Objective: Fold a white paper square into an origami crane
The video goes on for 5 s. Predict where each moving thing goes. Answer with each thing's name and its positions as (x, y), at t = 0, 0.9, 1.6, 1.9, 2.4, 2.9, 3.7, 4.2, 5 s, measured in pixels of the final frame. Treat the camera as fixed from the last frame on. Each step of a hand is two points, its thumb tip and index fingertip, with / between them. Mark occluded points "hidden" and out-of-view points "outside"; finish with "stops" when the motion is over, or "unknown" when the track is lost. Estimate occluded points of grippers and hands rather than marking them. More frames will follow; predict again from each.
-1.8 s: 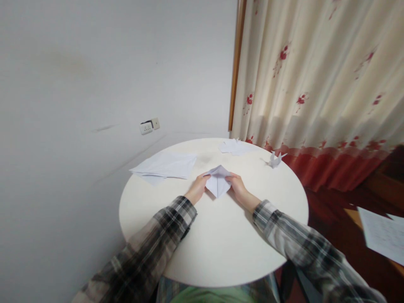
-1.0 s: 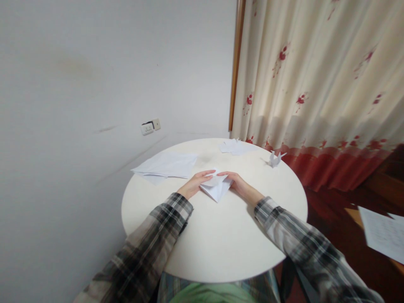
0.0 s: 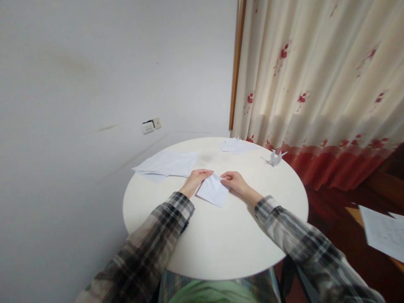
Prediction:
white folded origami paper: (213, 190) (215, 178) (217, 170) (215, 170) (217, 167) (215, 173) (219, 183) (217, 193) (217, 186)
left hand: (214, 173)/(214, 173) (212, 173)/(211, 177) (214, 171)/(214, 169) (218, 177)/(218, 173) (219, 179)/(217, 185) (212, 171)/(212, 171) (217, 180)/(215, 181) (218, 179)/(217, 179) (213, 174)/(213, 168)
right hand: (221, 182)/(220, 180) (226, 173)/(225, 174) (230, 169)/(228, 169) (228, 169)/(226, 170) (226, 169)/(227, 172) (224, 173)/(227, 176) (222, 176)/(222, 177) (218, 182)/(220, 186) (223, 174)/(223, 175)

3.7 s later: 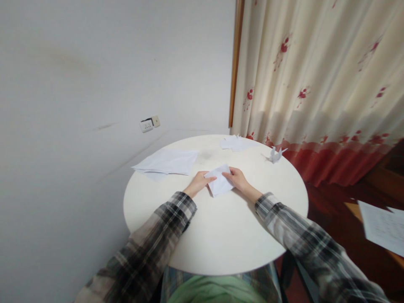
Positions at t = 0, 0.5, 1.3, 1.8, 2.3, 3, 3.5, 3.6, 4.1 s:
white folded origami paper: (220, 181) (218, 190) (218, 184) (220, 184) (221, 185) (217, 180) (220, 181) (221, 183) (217, 177)
left hand: (218, 178)/(216, 179) (219, 176)/(218, 177) (213, 172)/(213, 166) (224, 187)/(225, 172) (222, 190)/(227, 174) (209, 170)/(208, 172) (219, 183)/(225, 178) (220, 184)/(225, 180) (218, 180)/(218, 170)
right hand: (223, 174)/(223, 175) (219, 180)/(221, 184) (223, 172)/(223, 173) (225, 168)/(224, 168) (226, 167)/(223, 171) (223, 172)/(219, 167) (225, 170)/(219, 167) (225, 171)/(220, 167) (234, 170)/(228, 169)

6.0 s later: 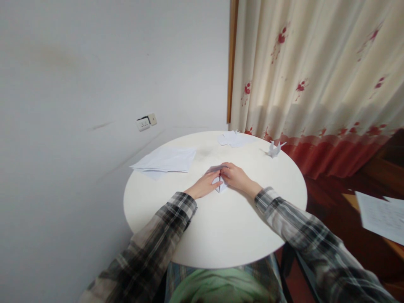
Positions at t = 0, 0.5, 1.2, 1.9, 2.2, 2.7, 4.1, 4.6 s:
right hand: (224, 176)/(221, 176) (224, 177)/(221, 177) (222, 177)/(221, 178) (226, 173)/(225, 164) (228, 175)/(225, 167) (223, 174)/(224, 167) (217, 185)/(216, 171) unknown

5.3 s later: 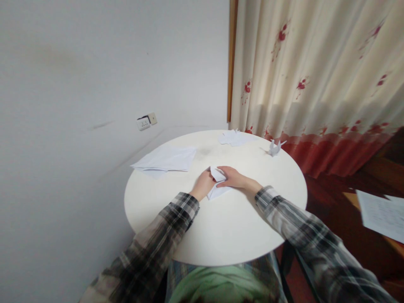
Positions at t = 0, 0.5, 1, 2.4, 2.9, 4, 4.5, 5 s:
left hand: (220, 179)/(220, 176) (217, 176)/(219, 176) (216, 177)/(219, 176) (220, 171)/(218, 171) (219, 170)/(217, 168) (214, 166)/(209, 165) (214, 163)/(213, 163) (218, 170)/(215, 165)
right hand: (217, 187)/(215, 168) (217, 181)/(216, 175) (219, 179)/(217, 172) (219, 182)/(217, 176) (219, 183)/(217, 179) (218, 183)/(226, 181) stops

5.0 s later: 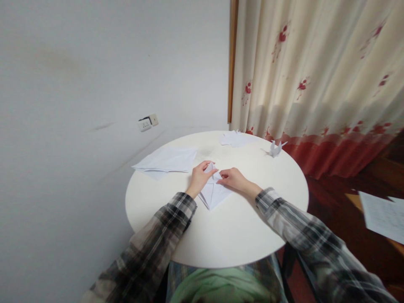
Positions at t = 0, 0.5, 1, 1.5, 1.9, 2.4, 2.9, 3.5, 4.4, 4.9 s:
white folded origami paper: (213, 187) (214, 188) (215, 187) (216, 184) (217, 180) (218, 177) (221, 174) (220, 168) (225, 172) (225, 174)
left hand: (218, 170)/(215, 165) (220, 173)/(216, 170) (218, 173)/(214, 173) (217, 174)/(215, 172) (211, 177)/(213, 171) (212, 175)/(209, 172) (217, 181)/(213, 175) (214, 179)/(213, 177) (224, 187)/(219, 180) (223, 183)/(219, 183)
right hand: (218, 183)/(224, 183) (218, 178)/(222, 182) (219, 177)/(223, 180) (220, 180)/(223, 178) (224, 177)/(225, 177) (225, 175)/(226, 175) (228, 173)/(229, 172) (214, 180)/(212, 179) (217, 173)/(222, 182) (222, 179)/(223, 183)

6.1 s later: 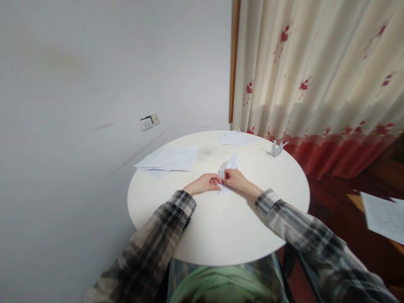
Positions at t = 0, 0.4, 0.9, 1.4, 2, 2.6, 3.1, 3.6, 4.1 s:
white folded origami paper: (226, 173) (226, 173) (226, 174) (225, 176) (226, 176) (225, 178) (223, 180) stops
left hand: (221, 190)/(221, 186) (220, 194)/(221, 186) (222, 190)/(220, 185) (222, 190)/(220, 185) (223, 190)/(223, 181) (224, 185)/(223, 187) (219, 181)/(217, 172) (220, 181)/(219, 179) (219, 181)/(216, 182)
right hand: (221, 180)/(224, 180) (222, 180)/(224, 181) (222, 178)/(224, 180) (226, 176)/(227, 178) (227, 177)/(227, 177) (227, 176)/(228, 176) (225, 178)/(225, 177) (223, 180)/(225, 180) (224, 178)/(228, 168)

